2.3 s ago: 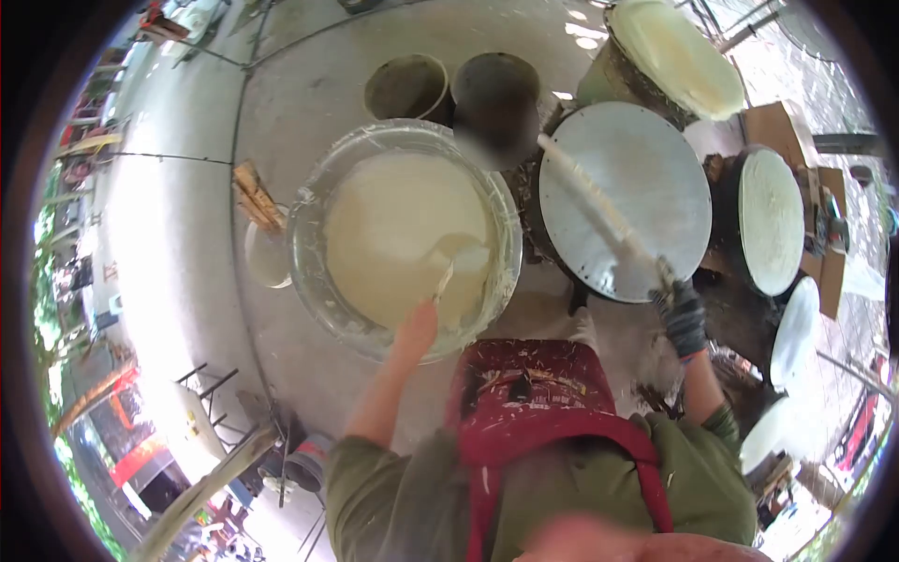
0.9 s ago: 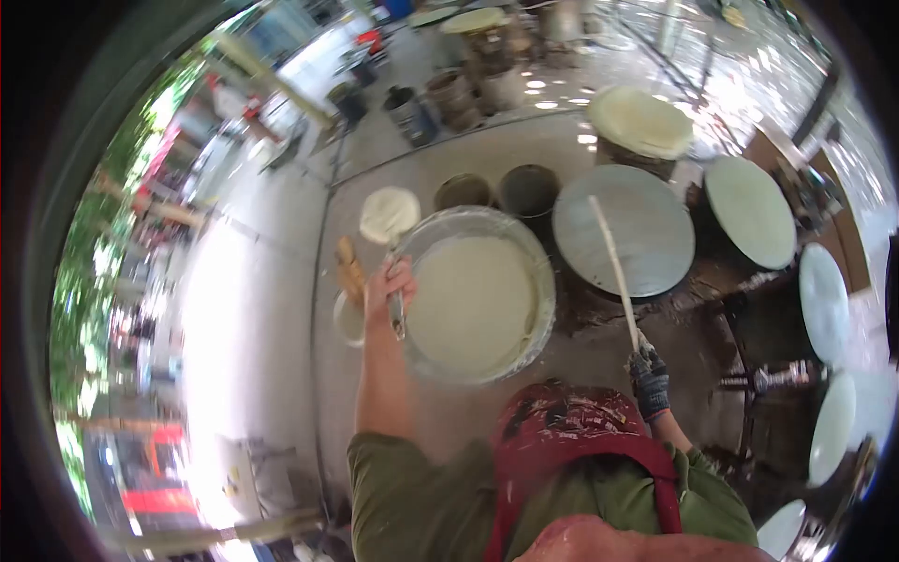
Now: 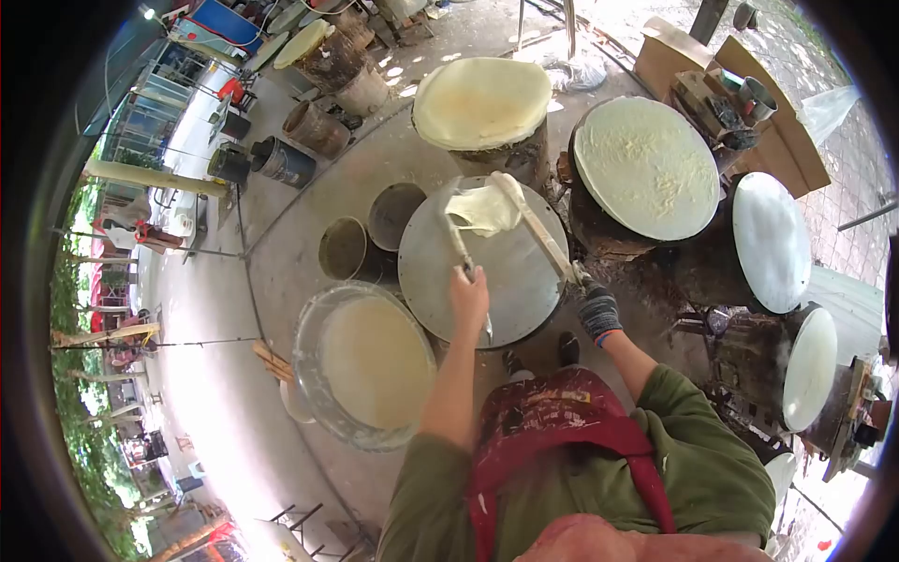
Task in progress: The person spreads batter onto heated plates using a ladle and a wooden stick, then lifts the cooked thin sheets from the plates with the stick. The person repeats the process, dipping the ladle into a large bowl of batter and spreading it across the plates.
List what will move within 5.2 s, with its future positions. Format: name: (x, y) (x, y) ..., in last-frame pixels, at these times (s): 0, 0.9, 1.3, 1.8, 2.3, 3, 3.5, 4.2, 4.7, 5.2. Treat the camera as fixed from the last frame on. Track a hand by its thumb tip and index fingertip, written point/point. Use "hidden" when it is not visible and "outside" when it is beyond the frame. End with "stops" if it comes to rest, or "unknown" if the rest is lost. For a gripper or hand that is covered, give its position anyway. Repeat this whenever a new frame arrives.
metal ladle: (462, 253) (370, 340) (387, 362) (402, 372) (409, 375) (441, 363) (357, 403) (398, 441) (451, 422) (459, 415)
long flat wooden stick: (541, 233) (473, 237) (460, 246) (471, 244) (461, 220) (495, 285) (424, 319) (513, 275) (525, 275) (456, 249)
left hand: (474, 266)/(467, 271) (385, 359)/(388, 362) (405, 374)/(409, 378) (422, 382)/(427, 387) (428, 386)/(433, 389) (452, 398)/(442, 400) (382, 430)/(389, 426) (420, 454)/(429, 453) (475, 433)/(481, 435) (486, 428)/(492, 432)
right hand: (569, 285)/(572, 275) (517, 278)/(519, 283) (516, 262)/(515, 267) (523, 251)/(517, 252) (516, 233)/(511, 234) (553, 264)/(553, 265) (458, 366)/(462, 365) (555, 329)/(556, 323) (572, 313)/(573, 305) (511, 274)/(507, 262)

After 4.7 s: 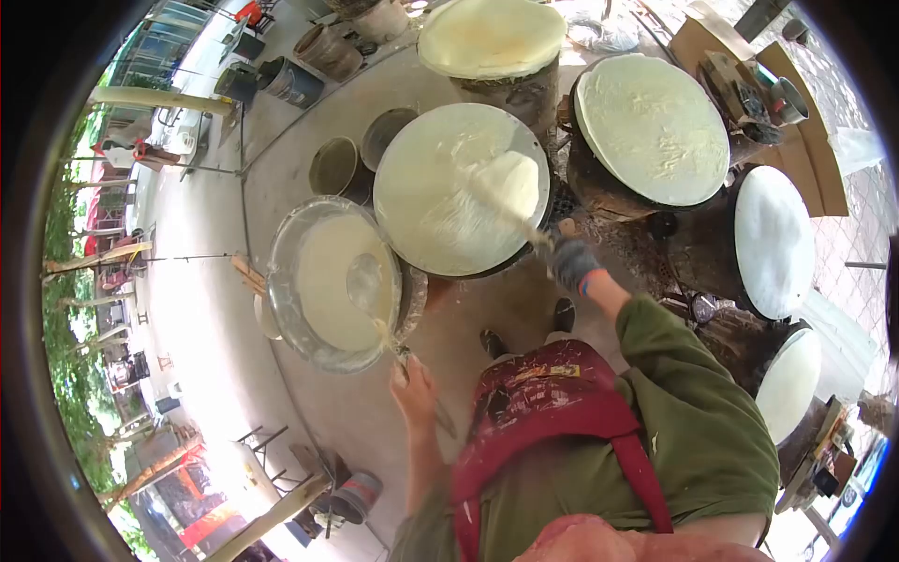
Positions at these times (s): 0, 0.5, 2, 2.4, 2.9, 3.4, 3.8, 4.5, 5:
metal ladle: (391, 343) (401, 337) (388, 211) (663, 173) (819, 274) (809, 165) (754, 152) (769, 199) (754, 204)
long flat wooden stick: (503, 209) (425, 165) (510, 201) (573, 280) (813, 296) (810, 284) (803, 285) (795, 250) (806, 237)
left hand: (413, 359)/(419, 361) (426, 356)/(433, 361) (376, 221)/(385, 228) (639, 175)/(654, 203) (819, 279)/(813, 286) (803, 200)/(797, 194) (746, 174)/(742, 176) (765, 224)/(762, 229) (754, 224)/(747, 229)
right hand: (546, 257)/(549, 249) (479, 198)/(478, 186) (519, 268)/(523, 262) (625, 327)/(626, 315) (787, 335)/(788, 333) (796, 311)/(793, 315) (784, 310)/(779, 309) (798, 296)/(797, 291) (808, 284)/(804, 285)

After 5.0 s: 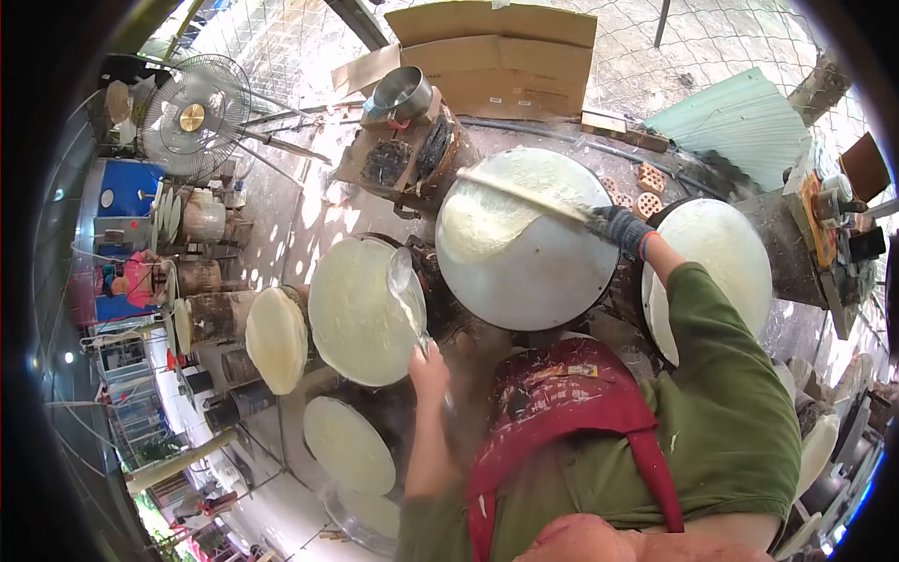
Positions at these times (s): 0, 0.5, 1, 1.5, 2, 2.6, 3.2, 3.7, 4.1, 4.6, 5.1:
metal ladle: (417, 326) (438, 295) (459, 351) (380, 377) (427, 398) (451, 380) (479, 366) (526, 257) (504, 299) (486, 307) (687, 450)
long flat wooden stick: (530, 198) (515, 236) (534, 283) (535, 278) (524, 316) (573, 220) (590, 279) (593, 282) (528, 297) (582, 310) (750, 399)
left hand: (432, 342)/(434, 351) (440, 324)/(434, 328) (457, 384)/(455, 380) (395, 403)/(400, 403) (450, 419)/(453, 417) (470, 407)/(475, 406) (494, 389)/(498, 390) (528, 265)/(530, 275) (509, 302)/(514, 308) (464, 300)/(487, 313) (667, 452)/(677, 468)
right hand: (585, 227)/(589, 226) (580, 248)/(582, 249) (547, 347)/(538, 342) (533, 340)/(536, 336) (576, 352)/(580, 348) (609, 271)/(619, 271) (613, 324)/(606, 327) (594, 348)/(592, 343) (537, 344)/(533, 337) (571, 368)/(581, 352) (726, 444)/(747, 437)

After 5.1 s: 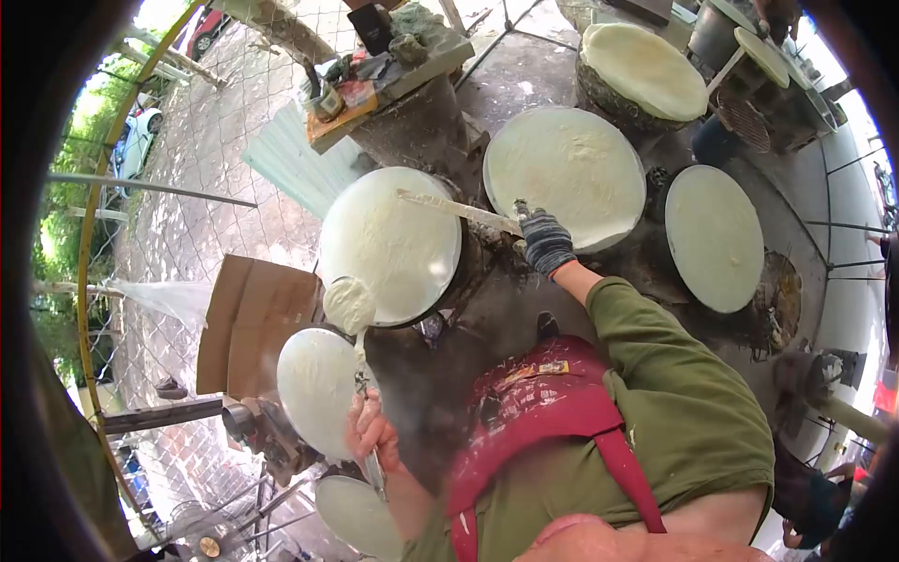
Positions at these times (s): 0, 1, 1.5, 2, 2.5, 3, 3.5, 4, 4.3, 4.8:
metal ladle: (361, 377) (506, 168) (614, 128) (585, 147) (501, 141) (467, 192) (477, 216) (477, 246) (473, 250) (500, 203)
long flat wooden stick: (464, 212) (701, 53) (710, 62) (632, 150) (622, 170) (571, 151) (581, 153) (566, 144) (558, 151) (574, 152)
thin round cooked sheet: (565, 177) (647, 43) (645, 72) stops
left hand: (350, 401)/(368, 393) (498, 185)/(520, 194) (618, 147)/(629, 161) (579, 174)/(567, 164) (504, 172)/(502, 175) (478, 223)/(478, 226) (500, 245)/(503, 252) (498, 274)/(499, 282) (493, 275)/(491, 281) (507, 231)/(497, 235)
right hand: (527, 235)/(523, 205) (712, 49)/(714, 51) (709, 91)/(719, 94) (657, 212)/(664, 196) (629, 213)/(623, 210) (606, 189)/(605, 196) (624, 177)/(623, 179) (616, 171)/(616, 175) (616, 177)/(612, 173) (629, 174)/(624, 169)

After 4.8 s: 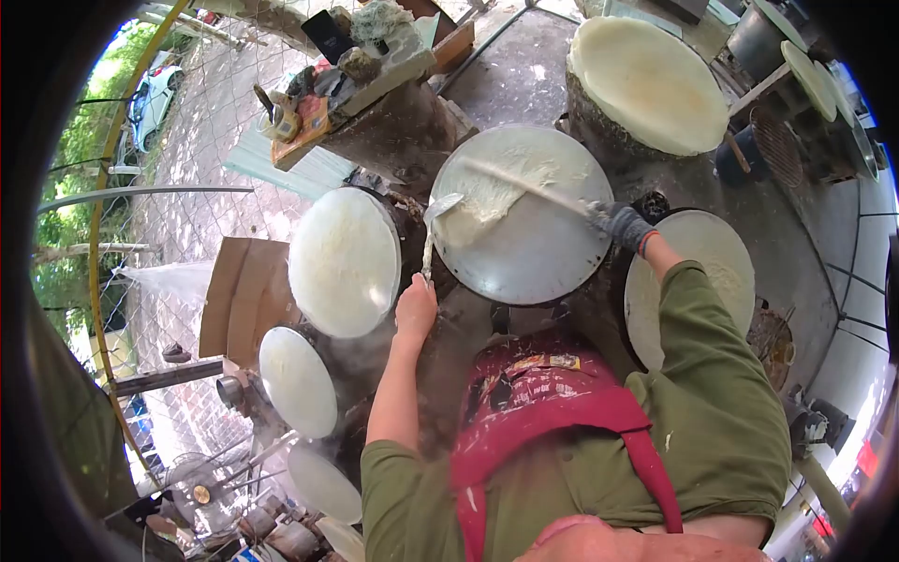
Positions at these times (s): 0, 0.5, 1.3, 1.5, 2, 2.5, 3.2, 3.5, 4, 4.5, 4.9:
metal ladle: (428, 253) (460, 329) (362, 346) (389, 353) (426, 348) (422, 360) (462, 303) (504, 227) (476, 292) (446, 318) (676, 485)
long flat wooden stick: (531, 188) (549, 261) (526, 271) (554, 261) (560, 258) (528, 158) (574, 247) (567, 288) (516, 289) (549, 318) hidden
left hand: (430, 285)/(421, 287) (443, 363)/(438, 362) (376, 376)/(380, 378) (404, 381)/(409, 384) (445, 384)/(450, 385) (441, 395)/(446, 394) (475, 324)/(480, 329) (510, 240)/(510, 250) (480, 297)/(481, 302) (433, 321)/(448, 338) (649, 491)/(649, 501)
right hand: (593, 222)/(591, 212) (557, 323)/(547, 325) (528, 318)/(535, 317) (560, 311)/(561, 312) (590, 306)/(597, 301) (578, 221)/(590, 204) (604, 294)/(600, 299) (590, 339)/(590, 332) (529, 334)/(528, 334) (555, 379)/(567, 364) outside

